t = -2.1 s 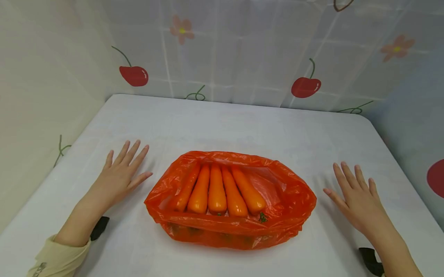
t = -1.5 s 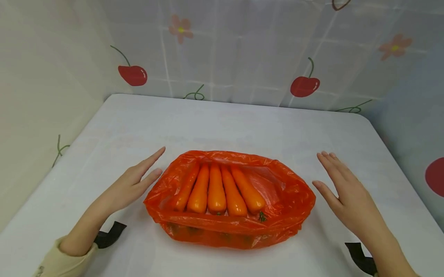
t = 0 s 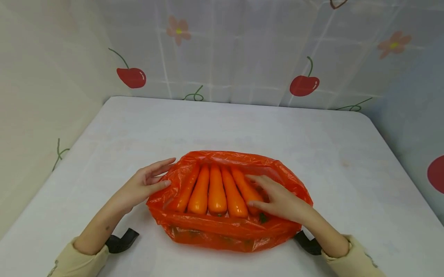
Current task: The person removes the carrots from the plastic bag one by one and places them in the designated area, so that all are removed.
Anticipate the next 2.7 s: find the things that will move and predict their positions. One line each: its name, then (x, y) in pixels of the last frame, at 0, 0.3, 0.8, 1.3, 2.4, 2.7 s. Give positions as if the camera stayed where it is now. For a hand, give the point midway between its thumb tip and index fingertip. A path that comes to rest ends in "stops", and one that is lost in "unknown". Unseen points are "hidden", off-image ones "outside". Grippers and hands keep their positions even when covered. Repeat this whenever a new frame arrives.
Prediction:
orange carrot with green top: (248, 192) (249, 192) (248, 192) (244, 189) (290, 109) (293, 106)
right hand: (248, 190) (246, 192) (249, 190) (249, 188) (296, 110) (295, 104)

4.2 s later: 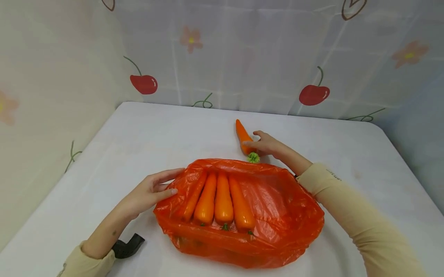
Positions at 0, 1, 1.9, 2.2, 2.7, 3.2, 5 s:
orange carrot with green top: (241, 206) (241, 206) (241, 206) (241, 206) (241, 206) (239, 206) (231, 200)
right hand: (251, 138) (248, 141) (267, 143) (278, 141) (250, 186) (238, 202) (235, 198)

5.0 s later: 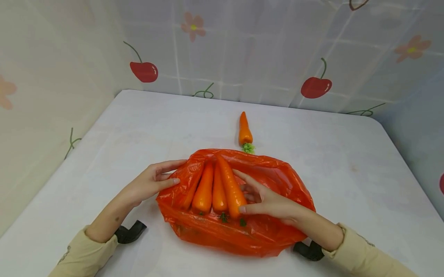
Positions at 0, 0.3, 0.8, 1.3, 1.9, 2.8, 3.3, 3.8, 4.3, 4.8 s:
orange carrot with green top: (232, 189) (232, 188) (237, 176) (252, 158) (279, 123) (302, 93) (278, 113) (264, 126) (261, 130) (254, 132)
right hand: (237, 187) (238, 185) (242, 177) (257, 165) (283, 127) (303, 97) (280, 113) (267, 127) (265, 131) (264, 133)

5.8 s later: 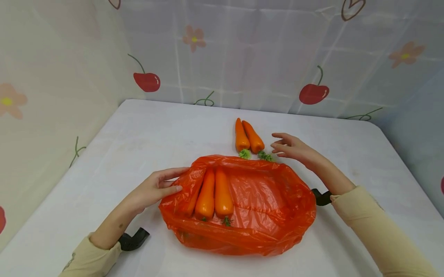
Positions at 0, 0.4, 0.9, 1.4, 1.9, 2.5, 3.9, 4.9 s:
orange carrot with green top: (223, 195) (223, 195) (223, 195) (223, 195) (219, 195) (219, 195) (238, 189) (281, 126)
right hand: (274, 140) (267, 145) (231, 185) (226, 191) (226, 188) (223, 188) (243, 181) (286, 123)

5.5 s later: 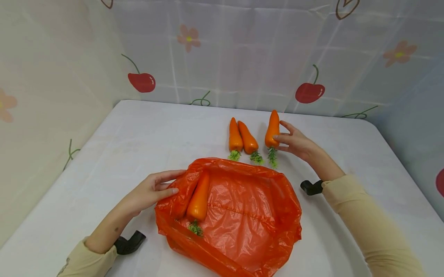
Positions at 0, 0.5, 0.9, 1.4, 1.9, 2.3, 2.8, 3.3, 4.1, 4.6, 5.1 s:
orange carrot with green top: (273, 131) (268, 135) (265, 137) stops
orange carrot with green top: (199, 199) (199, 199) (199, 199) (199, 199) (199, 199) (199, 199) (199, 199) (199, 199) (203, 198) (212, 209) (214, 211)
left hand: (184, 182) (184, 182) (184, 182) (184, 183) (185, 183) (184, 183) (183, 181) (175, 170) (214, 203) (217, 216) (218, 217)
right hand: (279, 128) (274, 133) (269, 134) (266, 137) (272, 139) (289, 149) (293, 189) (287, 210) (285, 212) (285, 214) (284, 216)

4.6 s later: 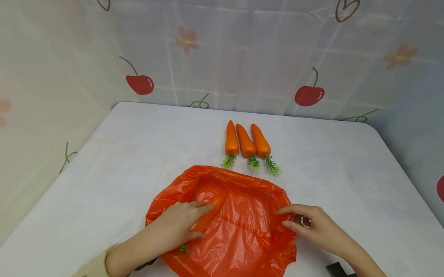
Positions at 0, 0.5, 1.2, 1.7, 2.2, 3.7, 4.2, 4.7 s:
orange carrot with green top: (207, 214) (209, 216) (204, 177) (188, 138) (171, 118) (213, 138) stops
left hand: (212, 221) (213, 222) (202, 181) (184, 140) (167, 119) (215, 135) (218, 137) (212, 134)

